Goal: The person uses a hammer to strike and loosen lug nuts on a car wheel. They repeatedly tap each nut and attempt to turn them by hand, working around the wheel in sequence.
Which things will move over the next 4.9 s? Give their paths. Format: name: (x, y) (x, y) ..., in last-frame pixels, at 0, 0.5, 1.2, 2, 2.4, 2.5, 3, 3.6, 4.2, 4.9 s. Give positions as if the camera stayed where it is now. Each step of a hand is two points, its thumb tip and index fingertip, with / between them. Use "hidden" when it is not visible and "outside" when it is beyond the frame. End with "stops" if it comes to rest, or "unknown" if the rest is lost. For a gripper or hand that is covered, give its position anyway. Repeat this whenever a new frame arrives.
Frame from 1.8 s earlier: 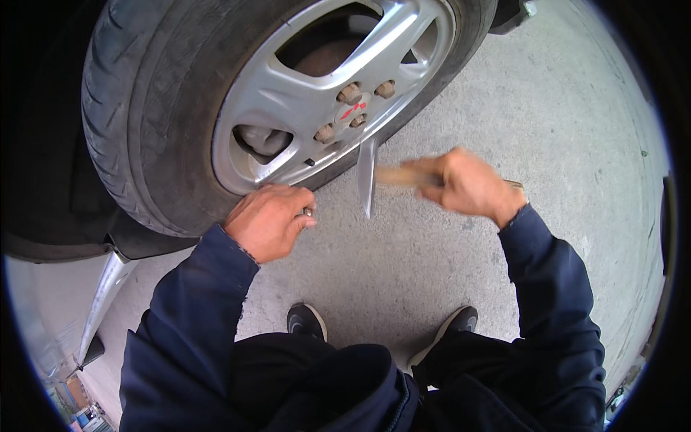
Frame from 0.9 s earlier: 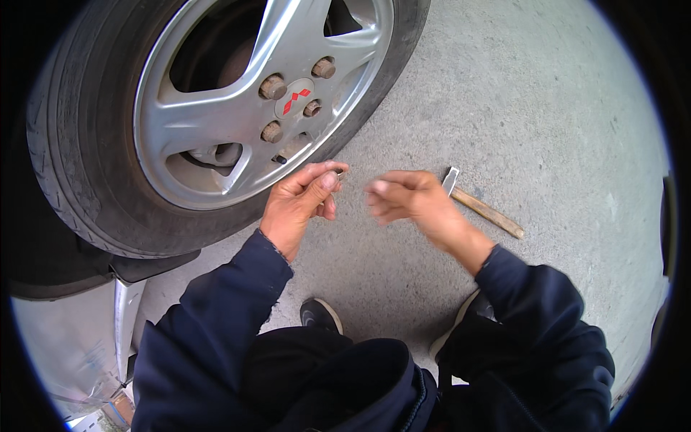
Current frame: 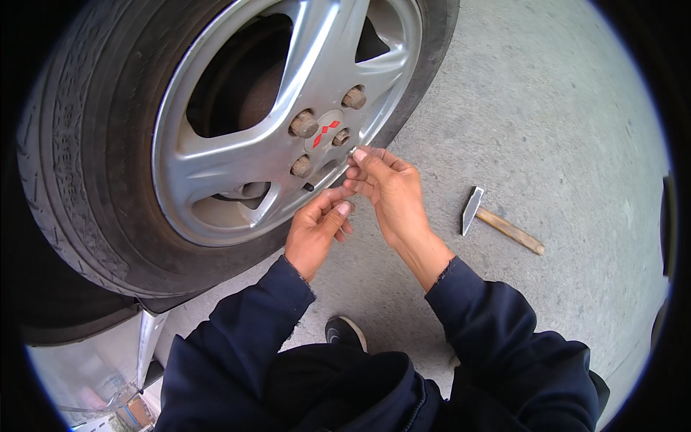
small metal nut: (353, 153) (348, 141) (348, 141) (350, 141) (350, 143) (351, 142) (352, 141) (348, 140) (345, 142) (332, 149)
left hand: (347, 205)/(354, 191) (346, 211)/(357, 203) (344, 216)/(357, 210) (343, 217)/(356, 212) (343, 217)/(356, 212) (343, 216)/(356, 211) (339, 217)/(351, 212) (342, 220)/(355, 216) (339, 212)/(351, 205) (322, 158)/(334, 155)
right hand: (361, 152)/(353, 155) (355, 143)/(353, 144) (352, 142)/(349, 147) (348, 143)/(348, 146) (345, 147)/(350, 147) (346, 148)/(352, 149) (345, 148)/(359, 160) (347, 150)/(363, 160) (339, 150)/(350, 150) (336, 159)/(338, 149)

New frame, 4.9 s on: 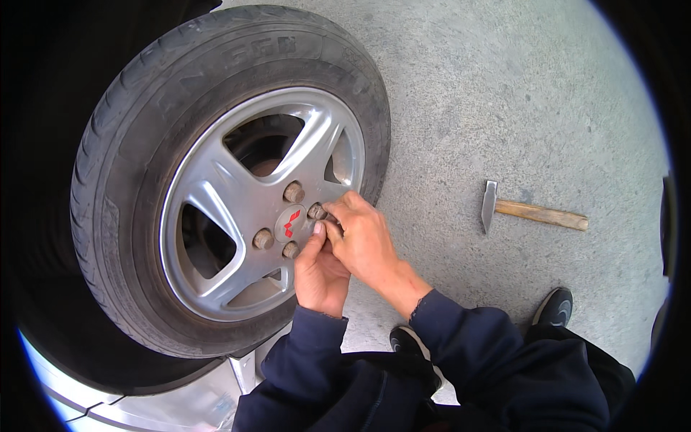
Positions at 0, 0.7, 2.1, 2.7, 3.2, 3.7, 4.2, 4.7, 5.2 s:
left hand: (314, 225)/(326, 215) (317, 223)/(330, 212) (321, 220)/(334, 215) (315, 215)/(332, 214) (309, 220)/(325, 210) (307, 229)/(322, 225) (303, 235)/(319, 232) (314, 224)/(329, 219) (325, 212)/(343, 203)
right hand: (326, 221)/(327, 210) (331, 216)/(333, 212) (330, 206)/(333, 208) (326, 207)/(341, 220) (459, 159)/(461, 161) (503, 141)/(503, 138) (505, 144)/(505, 141) (507, 146)/(508, 141) (525, 216)/(528, 200)

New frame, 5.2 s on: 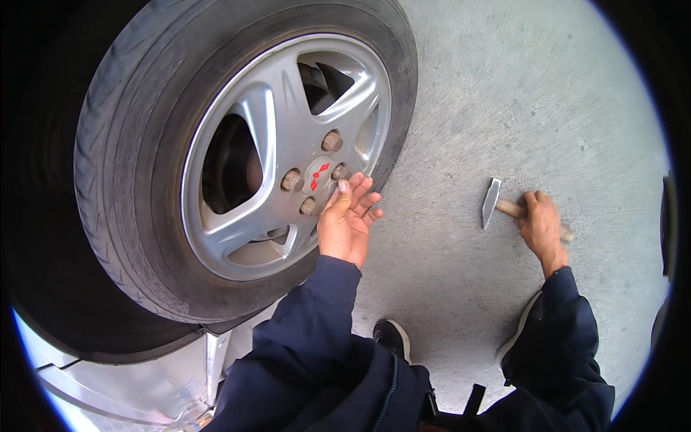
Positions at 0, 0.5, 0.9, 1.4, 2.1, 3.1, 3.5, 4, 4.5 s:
wooden-handled hammer: (523, 214) (446, 235) (402, 235) (374, 224) (373, 224) (391, 231) (380, 234) (444, 234) (458, 241)
small metal nut: (343, 172) (351, 165) (354, 163) (353, 162) (350, 163) (352, 163) (370, 173) (391, 184) (391, 184)
left hand: (340, 181)/(358, 177) (347, 175)/(365, 170) (347, 173)/(365, 167) (347, 173)/(362, 168) (344, 175)/(360, 168) (348, 181)/(361, 169) (351, 182)/(360, 167) (369, 193)/(368, 180) (397, 203)/(390, 185)
right hand: (518, 219)/(523, 203) (440, 226)/(441, 216) (395, 215)/(397, 209) (374, 211)/(375, 202) (369, 209)/(369, 203) (388, 212)/(384, 206) (375, 212)/(372, 209) (443, 211)/(443, 215) (456, 222)/(460, 232)

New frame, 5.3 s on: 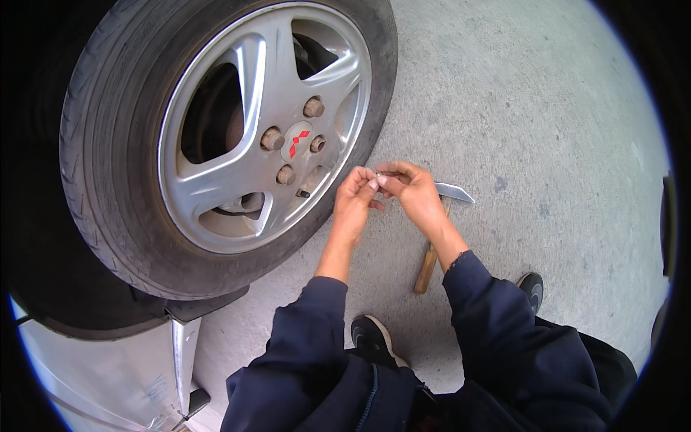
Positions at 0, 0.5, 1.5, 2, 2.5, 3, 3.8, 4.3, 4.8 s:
small metal nut: (377, 176) (345, 164) (328, 142) (330, 142) stops
left hand: (375, 179)/(379, 179) (338, 169)/(343, 165) (328, 168)/(340, 161) (326, 169)/(341, 159) (320, 159)/(338, 150) (322, 151)/(341, 143) stops
right hand: (380, 179)/(378, 169) (345, 167)/(345, 158) (327, 144)/(332, 142) (329, 146)/(334, 144) (330, 147)/(334, 145) (337, 149)/(338, 144) stops

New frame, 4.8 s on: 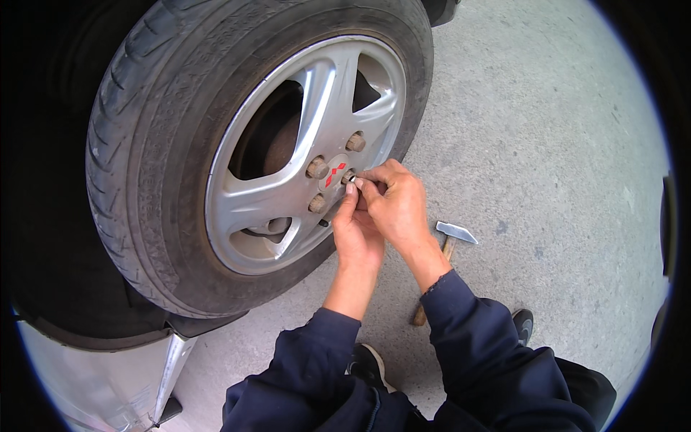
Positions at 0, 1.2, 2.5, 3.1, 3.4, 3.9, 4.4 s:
wooden-handled hammer: (445, 258) (442, 265) (385, 229) stops
left hand: (345, 185)/(363, 176) (350, 181)/(365, 173) (352, 179)/(367, 177) (361, 184)/(375, 181) (357, 180)/(375, 179) stops
right hand: (364, 183)/(364, 178) (445, 247)/(461, 244) (375, 212)/(373, 207) (381, 212)/(380, 207) (381, 209)/(380, 206) (384, 213)/(382, 203) (383, 214)/(381, 211)

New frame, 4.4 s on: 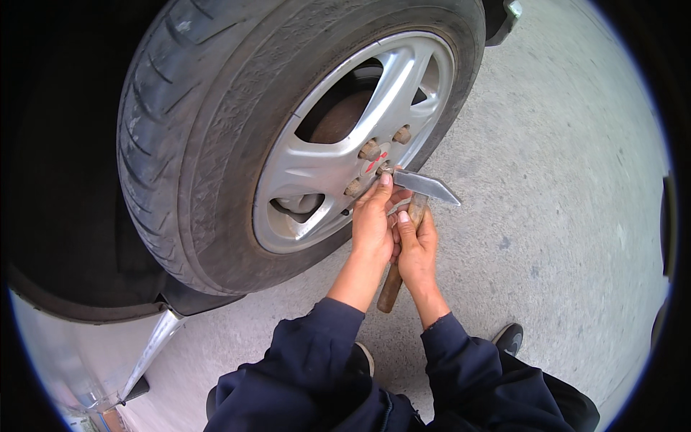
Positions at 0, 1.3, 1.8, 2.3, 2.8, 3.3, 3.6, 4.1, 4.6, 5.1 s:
wooden-handled hammer: (409, 228) (410, 226) (410, 231) (409, 227) (412, 224) (412, 220) (422, 229) (415, 226) (418, 201) (416, 200)
right hand: (404, 211)/(401, 208) (398, 211)/(398, 204) (404, 211)/(400, 209) (399, 210)/(397, 204) (401, 208)/(398, 204) (402, 201)/(400, 199) (413, 206)/(409, 210) (406, 203)/(403, 207) (400, 178)/(399, 183) (392, 172)/(396, 185)

